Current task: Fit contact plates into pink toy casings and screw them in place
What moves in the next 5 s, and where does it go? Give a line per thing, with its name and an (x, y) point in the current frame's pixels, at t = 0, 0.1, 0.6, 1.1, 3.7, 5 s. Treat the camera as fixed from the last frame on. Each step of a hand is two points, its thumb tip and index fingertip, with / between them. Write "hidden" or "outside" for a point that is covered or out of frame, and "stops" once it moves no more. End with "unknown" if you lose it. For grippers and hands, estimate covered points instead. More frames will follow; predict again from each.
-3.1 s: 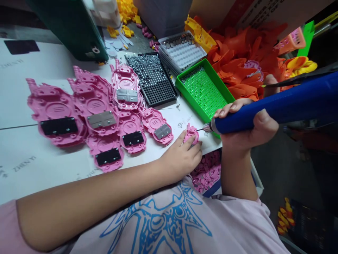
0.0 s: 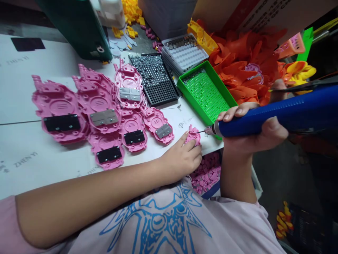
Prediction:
blue electric screwdriver: (280, 116) (278, 114) (268, 111) (259, 113) (322, 109) (275, 125)
pink toy casing with contact plate: (193, 138) (193, 138) (193, 138) (193, 139) (187, 144) (188, 145)
left hand: (198, 158)/(199, 155) (198, 157)/(199, 155) (199, 158)/(199, 156) (199, 158)/(199, 157) (201, 169)/(201, 168) (199, 169)/(196, 167)
right hand: (269, 118)/(246, 119) (261, 118)/(240, 119) (255, 114)/(236, 114) (226, 123)/(216, 116) (327, 103)/(289, 104) (230, 139)/(223, 124)

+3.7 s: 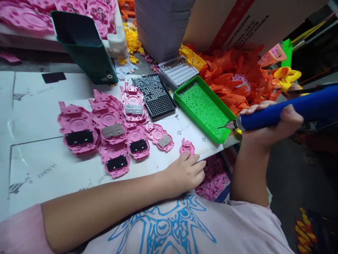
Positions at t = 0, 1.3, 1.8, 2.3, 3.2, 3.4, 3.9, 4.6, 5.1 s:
blue electric screwdriver: (290, 111) (249, 126) (288, 115) (286, 92) (282, 111) (280, 116) (258, 112) (242, 123) (269, 129)
left hand: (201, 172)/(201, 172) (200, 173)/(197, 171) (198, 171)/(200, 167) (199, 170)/(200, 167) (196, 168)/(199, 163) (197, 168)/(199, 163) (198, 167)/(199, 162) (199, 167)/(198, 165) (204, 192)/(209, 184)
right hand: (292, 106)/(266, 108) (218, 140)/(213, 128) (268, 114)/(252, 116) (255, 99)/(252, 98) unknown

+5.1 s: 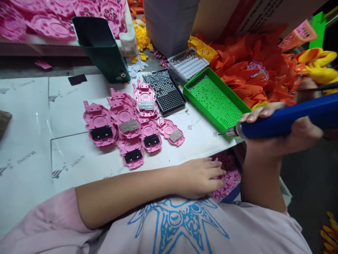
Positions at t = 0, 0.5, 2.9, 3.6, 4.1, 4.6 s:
blue electric screwdriver: (293, 119) (324, 88) (308, 86) (309, 113) (278, 109) (269, 109)
pink toy casing with grey plate: (172, 132) (176, 133) (205, 140) stops
left hand: (216, 186)/(221, 179) (206, 160)/(205, 147) (205, 161)/(209, 153) stops
right hand: (297, 118)/(273, 118) (282, 97)/(284, 94) (276, 96)/(280, 93) outside/(335, 75) (265, 111)/(251, 111) (258, 112)/(241, 114)

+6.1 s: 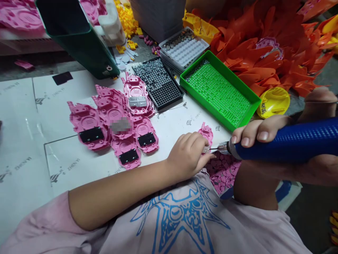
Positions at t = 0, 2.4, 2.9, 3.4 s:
blue electric screwdriver: (290, 140) (311, 85) outside hidden
left hand: (215, 155)/(206, 149) (208, 158)/(209, 140) (209, 159)/(207, 137) (208, 159)/(206, 137)
right hand: (336, 160)/(308, 142) (297, 90)/(300, 81) (305, 81)/(314, 71) unknown

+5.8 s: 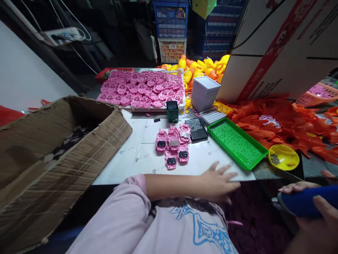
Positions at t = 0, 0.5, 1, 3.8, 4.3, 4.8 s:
blue electric screwdriver: (312, 202) outside (305, 134) hidden (260, 131) (257, 130)
pink toy casing with silver plate: (185, 132) (185, 131) (197, 140) (214, 167) stops
left hand: (229, 200)/(235, 183) (188, 140)/(188, 135) (202, 148)/(202, 141) (216, 180)/(217, 168) stops
right hand: (311, 199)/(324, 175) (299, 149)/(308, 149) (273, 136)/(280, 136) unknown

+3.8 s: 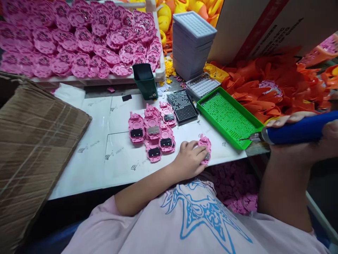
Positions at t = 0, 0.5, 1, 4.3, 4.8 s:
blue electric screwdriver: hidden (276, 108) (269, 108) (265, 107) (256, 103)

